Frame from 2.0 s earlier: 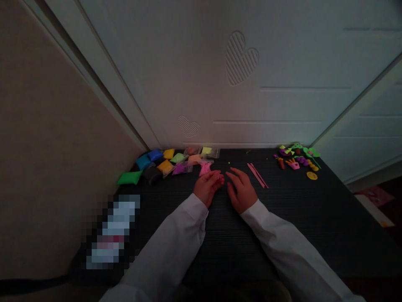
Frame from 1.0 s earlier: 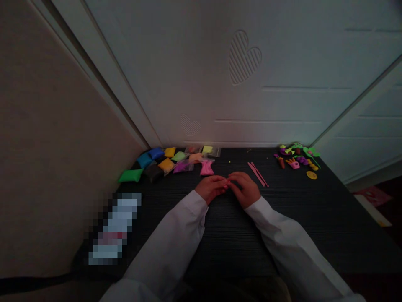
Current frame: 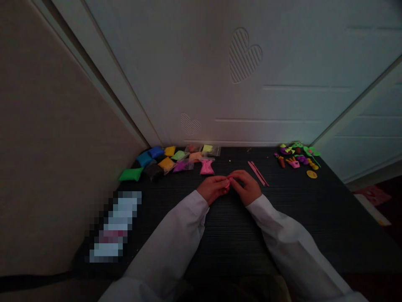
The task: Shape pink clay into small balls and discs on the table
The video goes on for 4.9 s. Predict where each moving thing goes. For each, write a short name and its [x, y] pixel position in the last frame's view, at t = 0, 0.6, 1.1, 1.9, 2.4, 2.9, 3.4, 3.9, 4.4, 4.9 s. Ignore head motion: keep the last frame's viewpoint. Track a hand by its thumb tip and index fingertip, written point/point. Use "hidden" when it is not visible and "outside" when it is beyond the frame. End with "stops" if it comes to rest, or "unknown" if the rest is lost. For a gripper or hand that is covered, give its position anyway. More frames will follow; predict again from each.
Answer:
small pink clay piece: [231, 179] [243, 167] [242, 171] [240, 172] [239, 172] [240, 170] [240, 172] [231, 175] [230, 175] [236, 172]
left hand: [229, 182]/[231, 181] [228, 179]/[228, 178] [227, 178]/[228, 176] [227, 179]/[228, 177] [227, 179]/[228, 177] [227, 179]/[228, 177] [227, 180]/[226, 169] [228, 179]/[226, 173] [228, 179]/[229, 171] [225, 174]/[225, 173]
right hand: [231, 181]/[229, 178] [245, 168]/[243, 165] [242, 172]/[244, 169] [249, 166]/[248, 176] [244, 172]/[245, 167] [244, 170]/[244, 166] [243, 172]/[243, 169] [235, 179]/[231, 176] [234, 182]/[226, 177] [238, 174]/[235, 172]

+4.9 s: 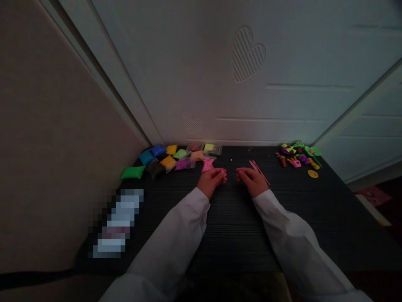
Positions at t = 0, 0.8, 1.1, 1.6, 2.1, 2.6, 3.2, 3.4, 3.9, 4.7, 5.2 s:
small pink clay piece: [237, 171] [238, 173] [240, 173] [239, 173] [239, 172] [239, 170] [250, 166] [250, 165] [258, 162] stops
left hand: [226, 173]/[226, 171] [223, 175]/[225, 167] [216, 173]/[218, 164] [215, 169]/[218, 166] [225, 176]/[223, 180] [223, 177]/[224, 183] [230, 182]/[228, 179] [229, 181]/[228, 177] stops
right hand: [240, 173]/[236, 171] [238, 175]/[237, 169] [240, 173]/[240, 174] [240, 173]/[240, 172] [240, 174]/[241, 172] [241, 173]/[240, 169] [253, 165]/[249, 168] [255, 165]/[250, 163] [263, 163]/[260, 163] [258, 165]/[257, 164] [261, 164]/[261, 168]

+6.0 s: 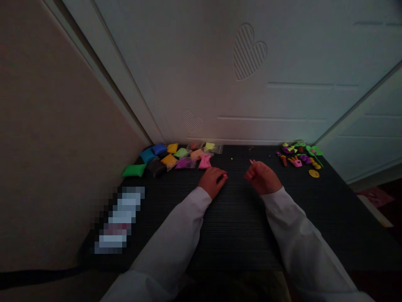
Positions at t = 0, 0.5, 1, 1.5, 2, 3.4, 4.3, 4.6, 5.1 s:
small pink clay piece: [255, 164] [261, 161] [261, 161] [250, 163] [252, 164] hidden [236, 195] stops
right hand: [256, 165]/[256, 170] [262, 159]/[261, 170] [261, 160]/[258, 168] [252, 165]/[249, 162] [254, 164]/[248, 164] [239, 218]/[235, 197] [243, 211]/[239, 195] [242, 199]/[236, 191] [242, 207]/[235, 197]

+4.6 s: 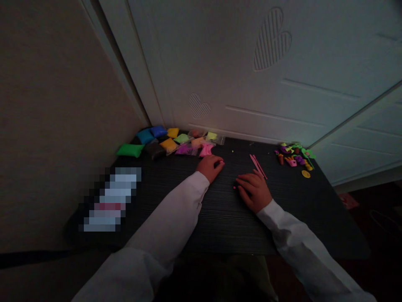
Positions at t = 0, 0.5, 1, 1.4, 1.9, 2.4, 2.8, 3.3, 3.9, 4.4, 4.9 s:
small pink clay piece: [234, 188] [236, 186] [235, 181] [237, 184] [238, 186] [238, 185] [238, 183] [238, 179] hidden hidden hidden

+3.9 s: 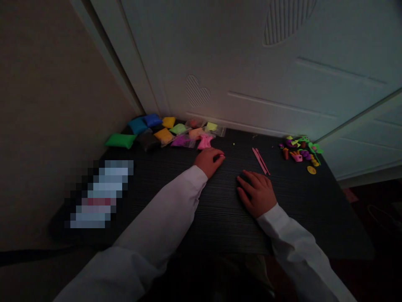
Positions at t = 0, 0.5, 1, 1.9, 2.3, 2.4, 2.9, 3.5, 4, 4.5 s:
right hand: [241, 190]/[238, 179] [240, 192]/[237, 179] [242, 190]/[238, 179] [247, 185]/[242, 178] [247, 183]/[244, 177] [247, 186]/[244, 178] [242, 194]/[242, 181] unknown

